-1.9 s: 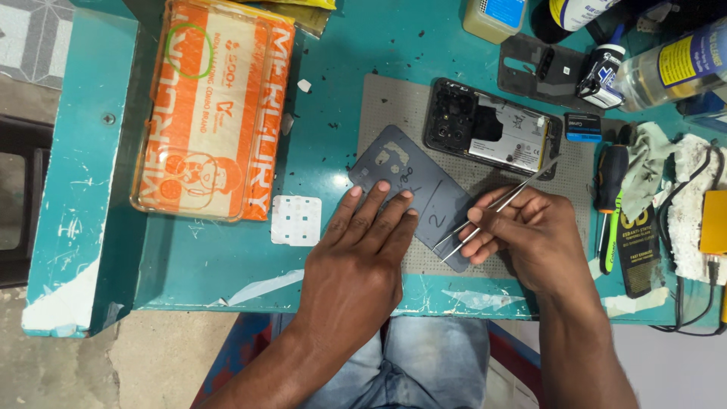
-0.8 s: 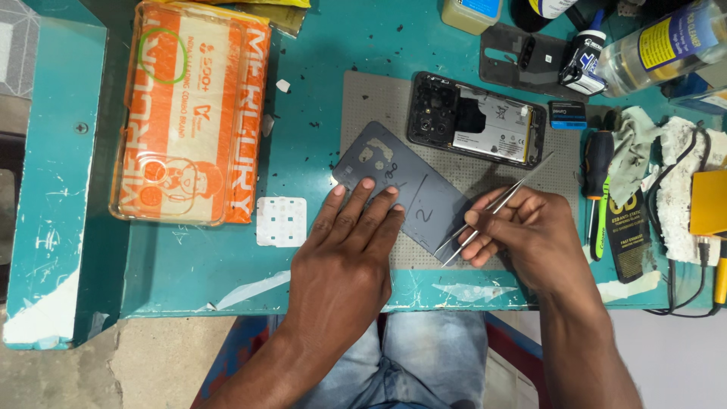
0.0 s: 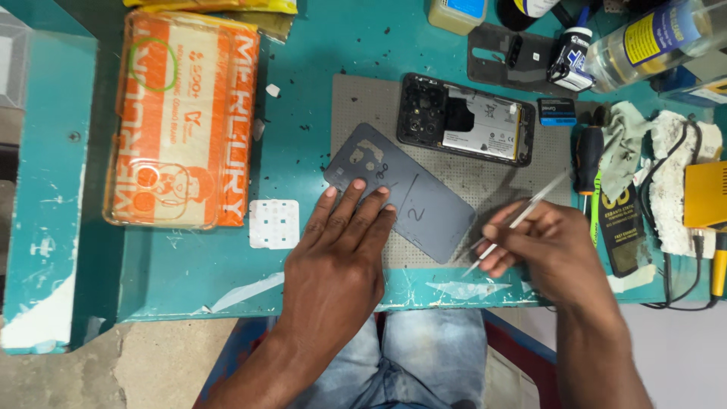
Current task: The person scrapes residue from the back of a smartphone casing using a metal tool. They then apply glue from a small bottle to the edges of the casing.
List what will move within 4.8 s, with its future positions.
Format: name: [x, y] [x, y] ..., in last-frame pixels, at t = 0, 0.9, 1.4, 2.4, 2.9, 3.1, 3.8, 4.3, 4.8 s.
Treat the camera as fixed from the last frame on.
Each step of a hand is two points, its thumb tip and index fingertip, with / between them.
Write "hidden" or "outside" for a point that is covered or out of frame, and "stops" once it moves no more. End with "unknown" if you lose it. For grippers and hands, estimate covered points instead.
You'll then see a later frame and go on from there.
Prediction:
metal tweezers: [519, 219] [560, 191] stops
small black glue tube: [571, 58] [571, 58] [570, 65] [412, 232] [400, 224] [402, 234] [403, 250] [417, 280] [432, 265]
blue glue cap: [584, 17] [584, 17] [593, 26] [445, 221] [424, 180] [415, 200] [391, 214] [360, 283] [381, 278]
gray-blue phone back cover: [401, 193] [470, 209] [464, 219] [443, 202] stops
left hand: [368, 251]/[388, 212] [419, 253]/[407, 225] [401, 246]/[398, 221] [400, 276]/[394, 233] [391, 254]/[398, 229] [390, 257]/[393, 248] [401, 279]/[395, 278] [419, 308]/[411, 299] [404, 290]/[400, 255]
right hand: [497, 228]/[495, 223] [578, 193]/[579, 215] [592, 97]/[590, 71] [449, 280]/[432, 255] [424, 281]/[426, 250] [431, 286]/[436, 250] [436, 296]/[471, 230] [446, 312]/[427, 252] [455, 285]/[442, 253]

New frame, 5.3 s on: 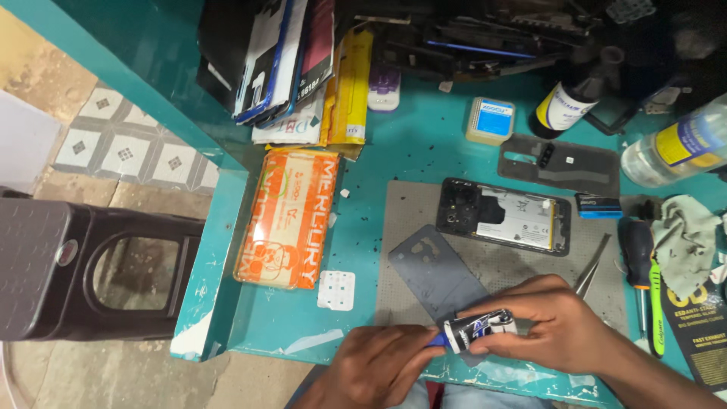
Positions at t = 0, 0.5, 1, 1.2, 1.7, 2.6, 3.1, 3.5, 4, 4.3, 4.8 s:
small black glue tube: [477, 329] [476, 334] [515, 292] [490, 269] [417, 260] [402, 255] stops
blue glue cap: [435, 340] [437, 344] [386, 297] [362, 279] [338, 267] stops
gray-blue phone back cover: [441, 277] [441, 277] [441, 277] [441, 277] [400, 299] [389, 298] stops
left hand: [434, 357]/[426, 339] [441, 355]/[432, 332] [381, 305]/[389, 303] [360, 283]/[371, 271] [333, 275]/[353, 276] stops
right hand: [479, 349]/[463, 317] [480, 350]/[464, 316] [505, 305]/[497, 270] [485, 286]/[482, 245] [430, 269]/[413, 243] [423, 259]/[399, 242] stops

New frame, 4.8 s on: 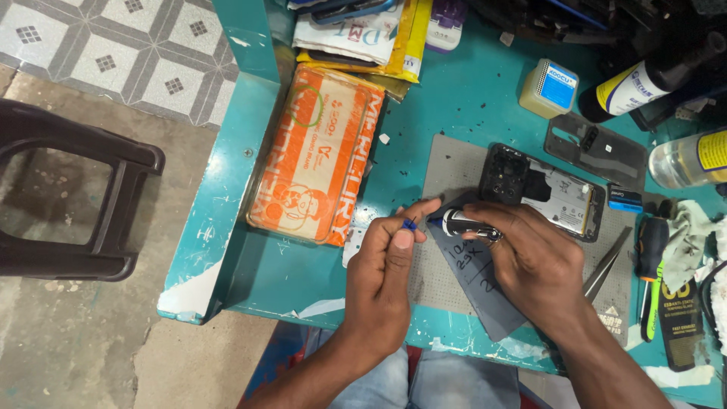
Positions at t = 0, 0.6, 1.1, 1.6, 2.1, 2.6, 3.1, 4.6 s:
small black glue tube: [468, 225] [468, 225] [469, 227] [468, 227] [467, 234] [471, 238] [471, 240] [488, 266]
right hand: [491, 230]/[475, 211] [493, 230]/[474, 210] [488, 231]/[474, 212] [496, 234]/[475, 214] [498, 240]/[476, 218] [502, 245]/[479, 221] [499, 246]/[480, 224] [517, 275]/[500, 253]

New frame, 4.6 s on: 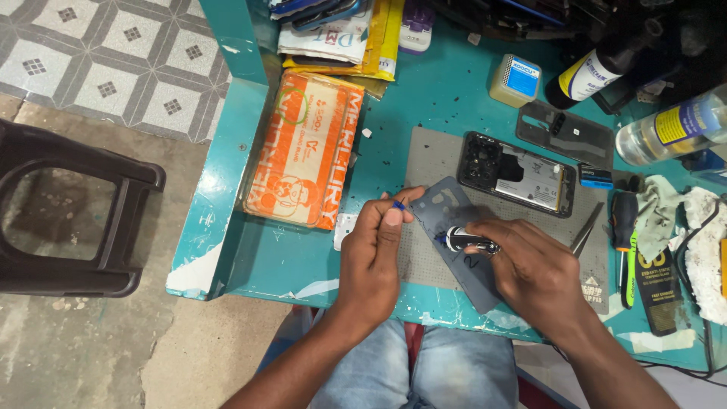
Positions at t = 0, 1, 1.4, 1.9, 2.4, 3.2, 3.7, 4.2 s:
small black glue tube: [469, 241] [491, 276] [497, 285] [506, 295] [509, 299] [514, 307] [526, 321] [533, 327]
blue glue cap: [399, 206] [398, 207] [400, 207] [402, 207] [464, 268] [472, 275] stops
gray-blue phone back cover: [461, 253] [468, 245] [470, 245] [471, 245] stops
left hand: [394, 211]/[407, 221] [397, 213]/[408, 224] [397, 213]/[409, 224] [400, 212]/[410, 225] [473, 274]/[460, 266] [478, 283]/[465, 269] stops
right hand: [496, 248]/[478, 226] [518, 288]/[500, 259] [527, 299]/[506, 268] [534, 308]/[516, 280] [535, 315]/[519, 284] [541, 324]/[525, 291] [549, 331]/[536, 301] [553, 341]/[541, 306]

